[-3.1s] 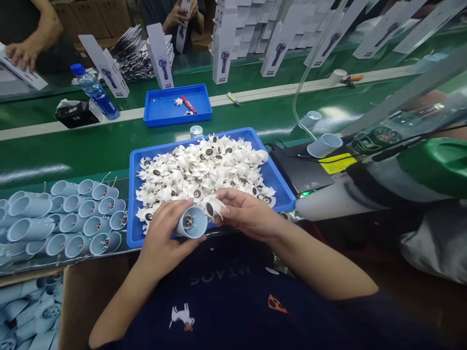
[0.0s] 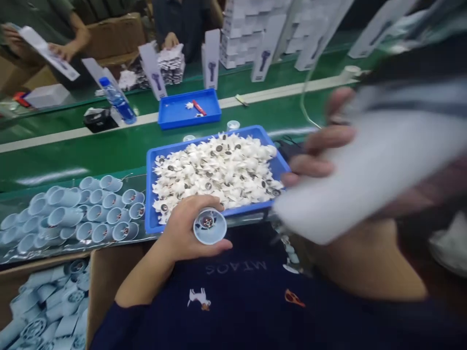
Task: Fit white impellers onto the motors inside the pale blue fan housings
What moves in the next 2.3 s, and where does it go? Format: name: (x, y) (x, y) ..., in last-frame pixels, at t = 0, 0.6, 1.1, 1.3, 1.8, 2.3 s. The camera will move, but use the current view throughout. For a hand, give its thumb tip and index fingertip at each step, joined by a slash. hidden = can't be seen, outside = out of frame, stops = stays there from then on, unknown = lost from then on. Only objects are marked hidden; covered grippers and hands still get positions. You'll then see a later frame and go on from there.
pale blue fan housing: (209, 227) (232, 230) (230, 225) (184, 214) (173, 214) (181, 209)
white dispenser tool with black tape and green cap: (401, 122) (319, 124) (310, 114) (387, 122) (376, 137) (376, 137)
left hand: (229, 245)/(219, 207) (262, 242)/(238, 220) (251, 240)/(240, 204) (202, 222)/(192, 192) (189, 222)/(178, 201) (190, 218)/(180, 196)

